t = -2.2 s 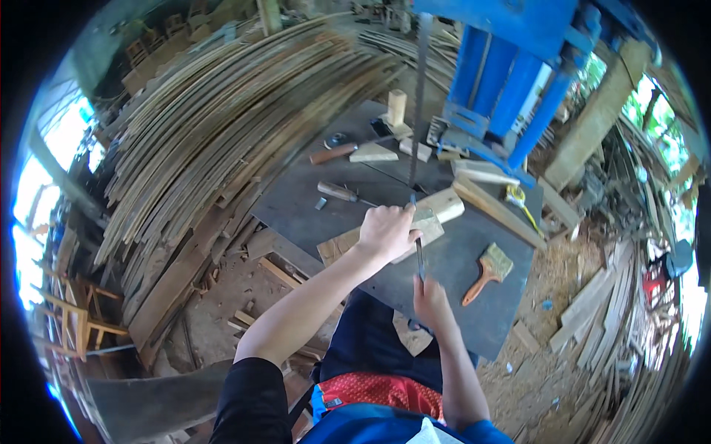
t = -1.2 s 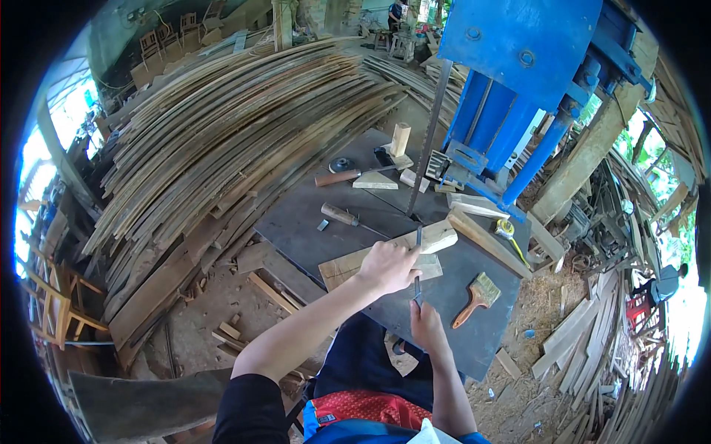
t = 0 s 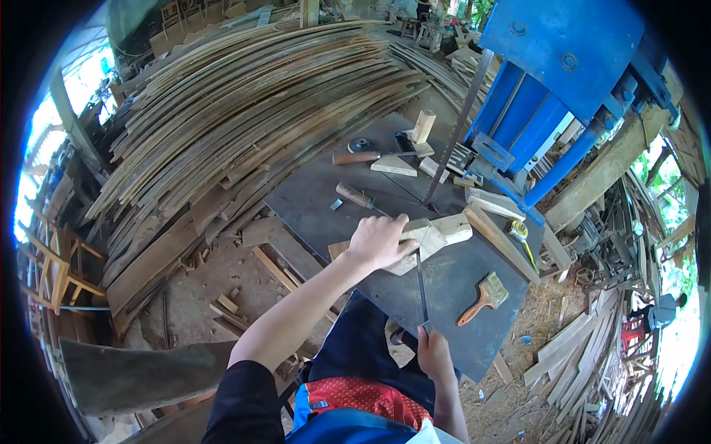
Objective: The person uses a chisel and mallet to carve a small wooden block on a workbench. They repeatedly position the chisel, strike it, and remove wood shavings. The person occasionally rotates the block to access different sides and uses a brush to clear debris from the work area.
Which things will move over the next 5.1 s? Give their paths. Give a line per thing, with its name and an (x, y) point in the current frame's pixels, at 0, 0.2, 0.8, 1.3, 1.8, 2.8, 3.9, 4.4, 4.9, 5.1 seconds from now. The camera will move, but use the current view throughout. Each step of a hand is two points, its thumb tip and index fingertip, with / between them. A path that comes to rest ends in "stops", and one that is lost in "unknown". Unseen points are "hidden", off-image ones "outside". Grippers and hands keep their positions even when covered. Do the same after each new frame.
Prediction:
small angular wooden block: (416, 244) (434, 262) (409, 238) (430, 231) (436, 235) (432, 231) (418, 231) (410, 232) (419, 227) (422, 220)
long metal file: (423, 297) (429, 272) (423, 277) (432, 261) (432, 258) (429, 257) (425, 261) (423, 275) (420, 287) (431, 295)
left hand: (416, 238)/(400, 218) (431, 273)/(424, 250) (411, 245)/(397, 228) (432, 245)/(423, 218) (433, 246)/(429, 226) (430, 239)/(426, 216) (423, 233)/(410, 210) (407, 231)/(387, 200) (419, 234)/(403, 207) (420, 224)/(408, 191)
right hand: (422, 322)/(425, 331) (420, 294)/(424, 308) (421, 307)/(424, 320) (425, 292)/(433, 295) (428, 287)/(432, 293) (426, 280)/(431, 290) (420, 287)/(425, 295) (427, 306)/(430, 315) (420, 319)/(421, 327) (434, 321)/(437, 329)

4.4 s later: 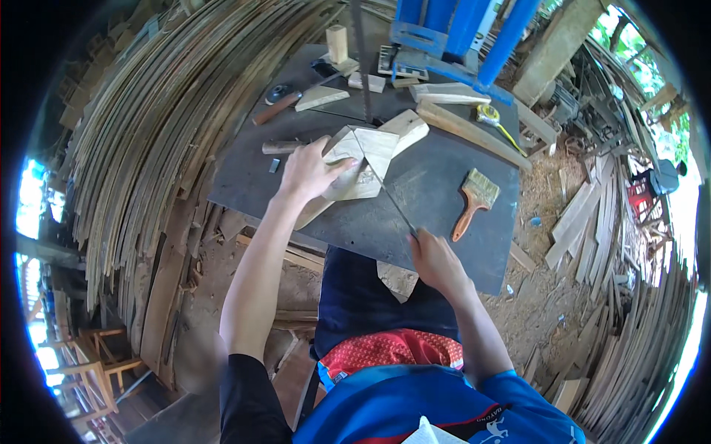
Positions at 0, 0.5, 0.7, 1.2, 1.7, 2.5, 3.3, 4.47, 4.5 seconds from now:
small angular wooden block: (361, 162) (368, 154) (368, 145) (381, 179) (387, 183) (399, 193) (427, 199) (400, 154) (402, 156)
long metal file: (394, 203) (397, 217) (411, 222) (403, 203) (413, 214) (418, 220) (420, 220) (418, 202) (417, 197)
left hand: (355, 163)/(323, 139) (371, 162)/(343, 139) (366, 151)/(340, 121) (374, 176)/(347, 159) (379, 183)/(356, 164) (394, 200)/(372, 172) (422, 199)/(403, 171) (401, 170)/(387, 147) (404, 173)/(392, 149)
right hand: (410, 236)/(418, 244) (409, 251)/(416, 257) (425, 249)/(432, 255) (420, 244)/(427, 252) (434, 255)/(442, 261) (433, 261)/(441, 268) (420, 259)/(424, 267) (417, 228)/(427, 237) (418, 229)/(429, 240)

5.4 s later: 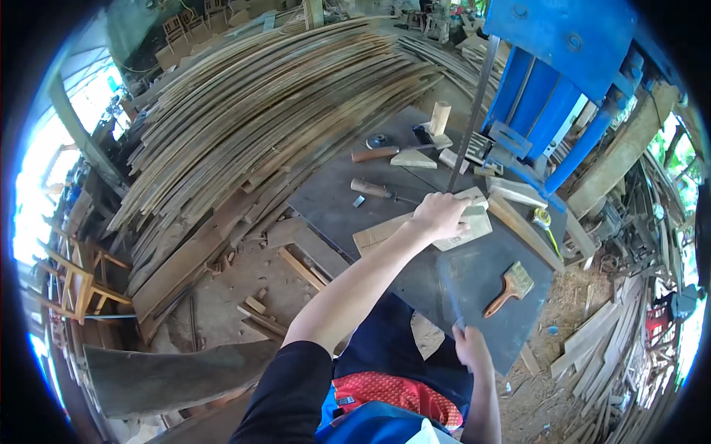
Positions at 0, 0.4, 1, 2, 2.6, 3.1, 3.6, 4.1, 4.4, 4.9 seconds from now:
small angular wooden block: (465, 223) (441, 216) (457, 238) (462, 242) (474, 249) (484, 250) (466, 238) (470, 251) (455, 244) (448, 238)
long metal file: (452, 297) (484, 304) (477, 235) (486, 231) (493, 230) (489, 229) (465, 259) (466, 264) (458, 258) (454, 261)
left hand: (468, 228)/(463, 205) (438, 223)/(418, 194) (452, 239)/(441, 211) (456, 244)/(452, 216) (467, 254)/(465, 226) (479, 264)/(476, 242) (466, 236)/(458, 202) (466, 259)/(458, 226) (451, 256)/(435, 212) (442, 242)/(429, 209)
right hand: (455, 325)/(458, 332) (481, 321)/(483, 326) (480, 285)/(484, 287) (494, 277)/(496, 284) (491, 271)/(492, 280) (481, 275)/(481, 279) (462, 283)/(461, 292) (462, 278)/(461, 287) (453, 288)/(455, 297) (455, 292)/(459, 297)

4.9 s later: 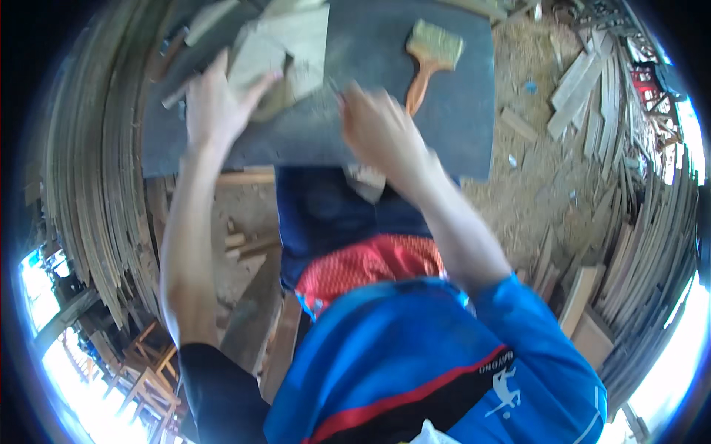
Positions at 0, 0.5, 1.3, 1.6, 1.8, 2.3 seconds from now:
small angular wooden block: (282, 58) (315, 56) (340, 48) (333, 65) (364, 65) (318, 111)
long metal file: (317, 75) (324, 63) (370, 86) (390, 125) (421, 137) (516, 132)
left hand: (274, 69)/(232, 50) (307, 77)/(272, 41) (335, 67)/(306, 33) (326, 92)/(295, 62) (353, 95)/(322, 69) (311, 118)/(286, 122)
right hand: (344, 112)/(359, 112) (338, 93)/(346, 95) (390, 132)/(400, 141) (437, 195)/(450, 196) (465, 211)/(482, 214) (511, 143)/(518, 139)

